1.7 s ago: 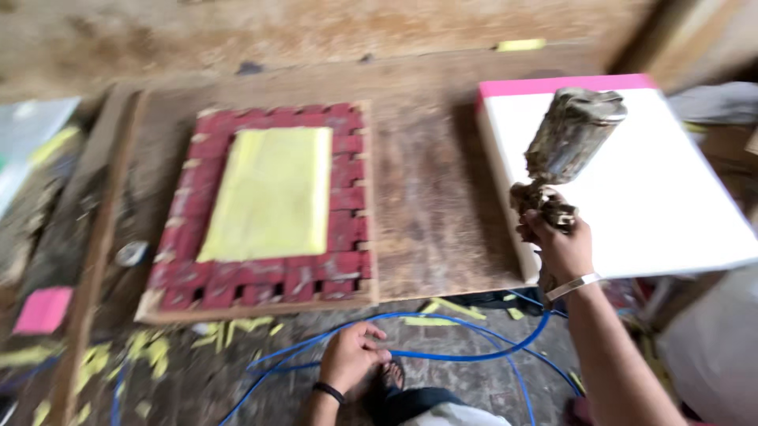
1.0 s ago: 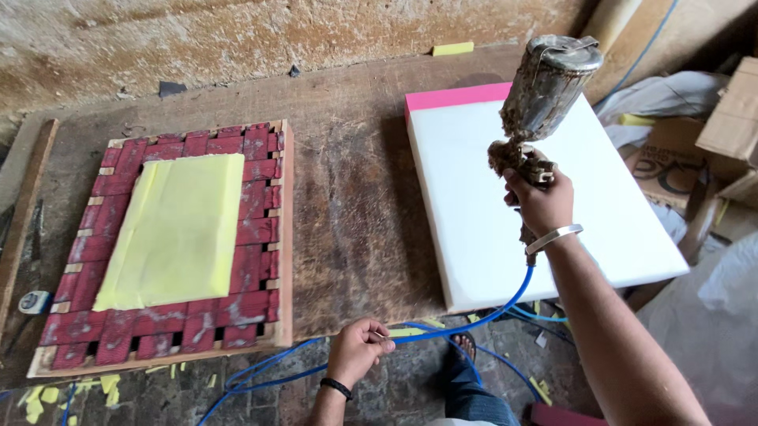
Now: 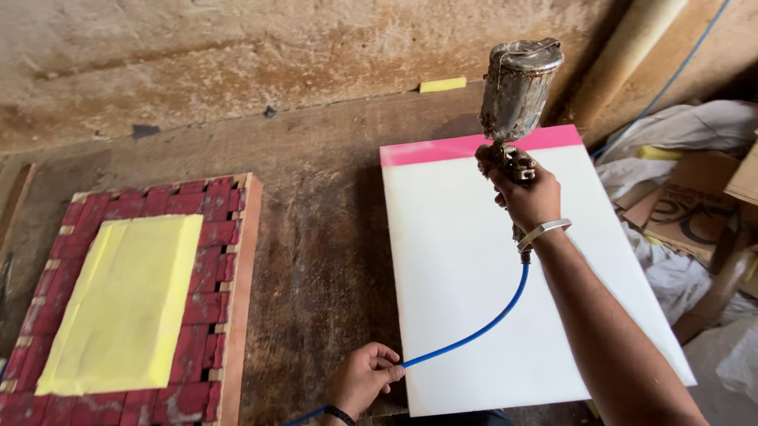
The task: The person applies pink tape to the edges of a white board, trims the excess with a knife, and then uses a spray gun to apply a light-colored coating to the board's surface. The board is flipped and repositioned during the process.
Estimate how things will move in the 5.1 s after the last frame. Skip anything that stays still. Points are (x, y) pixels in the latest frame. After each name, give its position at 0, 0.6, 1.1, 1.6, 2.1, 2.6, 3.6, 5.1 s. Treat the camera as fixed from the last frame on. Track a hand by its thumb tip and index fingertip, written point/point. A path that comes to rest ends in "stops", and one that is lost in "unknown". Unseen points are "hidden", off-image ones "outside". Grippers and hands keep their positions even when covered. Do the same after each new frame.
metal spray gun with cup: (514, 124) (676, 115) (712, 123) (656, 117) outside outside outside outside
blue air hose: (474, 336) (577, 331) (620, 345) (583, 352) (638, 375) (678, 420) outside outside
left hand: (402, 368)/(396, 363) (491, 378)/(488, 387) (525, 377)/(520, 372) (491, 379)/(486, 371) (533, 383)/(526, 376) (556, 404)/(550, 392) outside outside
right hand: (493, 171)/(497, 159) (640, 159)/(645, 156) (676, 173)/(673, 173) (626, 171)/(628, 166) (742, 204)/(746, 199) outside outside outside

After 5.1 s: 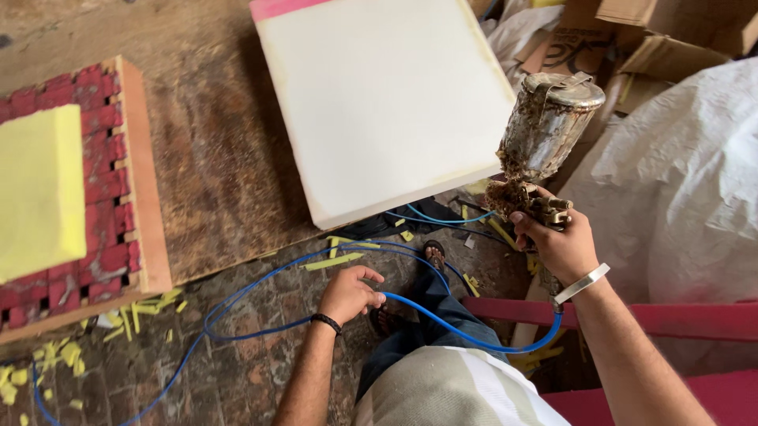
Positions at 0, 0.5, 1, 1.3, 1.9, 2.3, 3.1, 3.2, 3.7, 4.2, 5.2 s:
metal spray gun with cup: (535, 160) (425, 161) (396, 118) (393, 72) (430, 69) (434, 103) outside outside (469, 131) (466, 45) (524, 78)
blue air hose: (456, 333) (425, 341) (418, 303) (419, 264) (447, 247) (445, 256) (433, 219) (440, 223) (433, 271) (444, 252) (479, 271)
left hand: (382, 298)/(381, 283) (351, 320)/(347, 304) (349, 314)/(341, 301) (357, 291)/(349, 279) (385, 269)/(373, 257) (402, 265)/(391, 249) (371, 253)/(364, 247) (374, 252)/(365, 245) (393, 266)/(384, 249) (374, 267)/(365, 256) (407, 254)/(398, 242)
right hand: (515, 215)/(520, 189) (428, 224)/(429, 196) (407, 184)/(406, 150) (405, 134)/(406, 103) (440, 131)/(439, 104) (462, 150)/(451, 131) (452, 51)/(461, 20) (460, 69)/(463, 45) (478, 188)/(475, 162) (464, 112)/(470, 79) (519, 148)/(528, 127)

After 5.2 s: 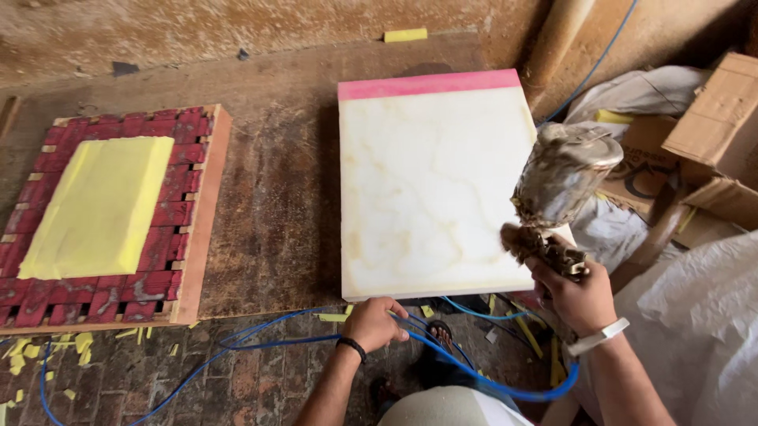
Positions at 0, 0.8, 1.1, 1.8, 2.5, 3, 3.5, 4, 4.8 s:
metal spray gun with cup: (552, 204) (608, 157) (642, 237) (619, 154) (658, 224) (619, 243) (651, 148) (650, 190) (511, 258)
blue air hose: (474, 375) (469, 338) (487, 381) (476, 339) (487, 369) (480, 388) (482, 328) (480, 351) outside
left hand: (407, 335)/(402, 320) (398, 329)/(395, 317) (422, 334)/(422, 315) (403, 325)/(400, 314) (419, 325)/(420, 313) (421, 330)/(421, 315) (402, 320)/(398, 311) (404, 325)/(401, 314) (362, 373)/(359, 357)
right hand: (535, 266)/(549, 247) (568, 210)/(590, 186) (598, 288)/(619, 268) (580, 213)/(589, 198) (611, 271)/(629, 251) (584, 298)/(601, 272) (596, 200)/(608, 180) (600, 233)/(613, 220) (490, 322)/(499, 296)

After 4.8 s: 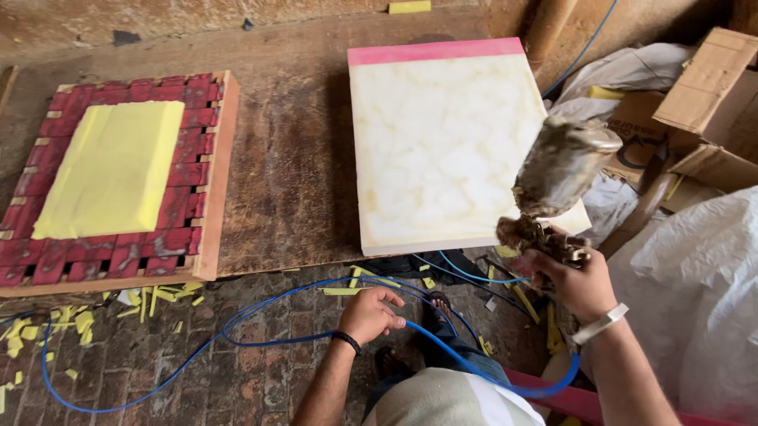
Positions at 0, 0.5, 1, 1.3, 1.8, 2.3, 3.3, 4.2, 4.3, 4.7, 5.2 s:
metal spray gun with cup: (551, 195) (564, 107) (582, 177) (630, 187) (663, 207) (554, 118) (491, 64) outside outside outside outside
blue air hose: (462, 361) (465, 308) (487, 337) (487, 343) (497, 351) (476, 311) (433, 277) outside outside outside outside
left hand: (404, 320)/(399, 306) (387, 301)/(381, 294) (419, 303)/(414, 290) (420, 302)/(417, 287) (434, 311)/(432, 296) (409, 311)/(402, 298) (357, 295)/(353, 294) outside outside outside outside
right hand: (533, 255)/(538, 234) (530, 179)/(535, 161) (556, 236)/(567, 212) (581, 246)/(592, 218) (612, 258)/(625, 243) (529, 183)/(534, 157) (471, 120)/(471, 111) (8, 272)/(17, 252) outside outside outside

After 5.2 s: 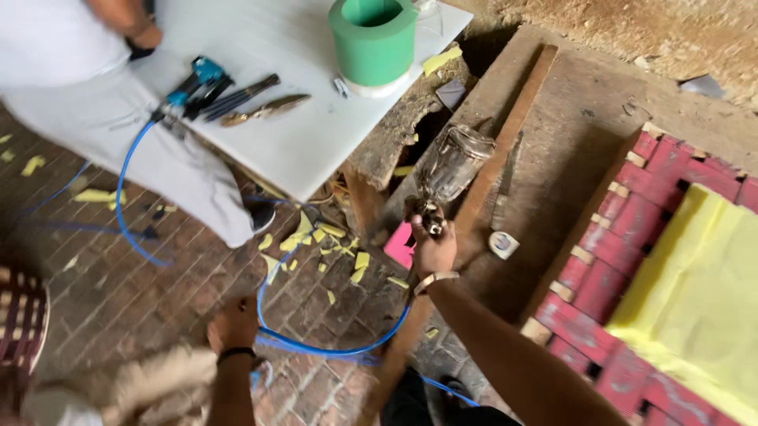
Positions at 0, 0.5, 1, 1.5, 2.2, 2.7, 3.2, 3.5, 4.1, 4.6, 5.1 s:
metal spray gun with cup: (445, 183) (421, 138) (407, 138) stops
blue air hose: (326, 351) (344, 287) (371, 305) stops
left hand: (251, 298)/(246, 300) (309, 274)/(310, 272) (358, 280)/(359, 276) (409, 303)/(410, 297) (518, 371)/(520, 368) (547, 378)/(550, 375) (502, 363)/(504, 357) (445, 305)/(448, 301) (376, 102)/(367, 66) (374, 98)/(382, 57) (375, 104)/(380, 62)
right hand: (419, 220)/(431, 218) (397, 168)/(428, 163) (429, 185)/(436, 183) (604, 317)/(532, 267) outside outside outside (685, 351)/(623, 336) (442, 85)/(421, 97) (411, 54)/(416, 78) (479, 59)/(449, 72)

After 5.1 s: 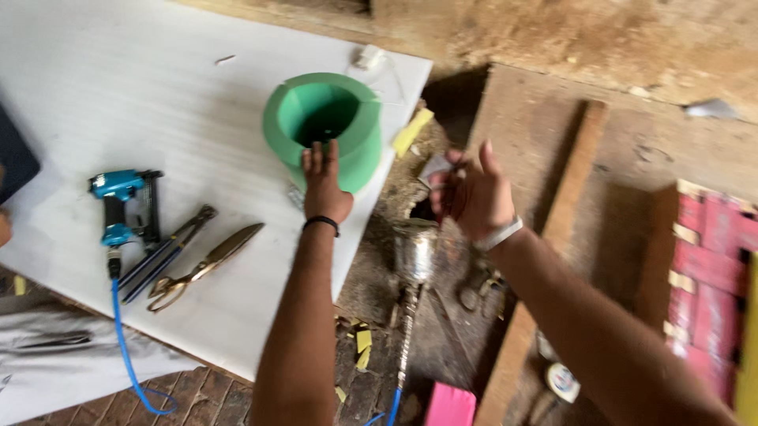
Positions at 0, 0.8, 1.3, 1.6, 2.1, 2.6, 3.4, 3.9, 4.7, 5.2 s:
left hand: (338, 189)/(332, 136) outside outside outside outside outside outside outside unknown
right hand: (492, 140)/(447, 157) outside outside outside outside outside outside outside outside outside

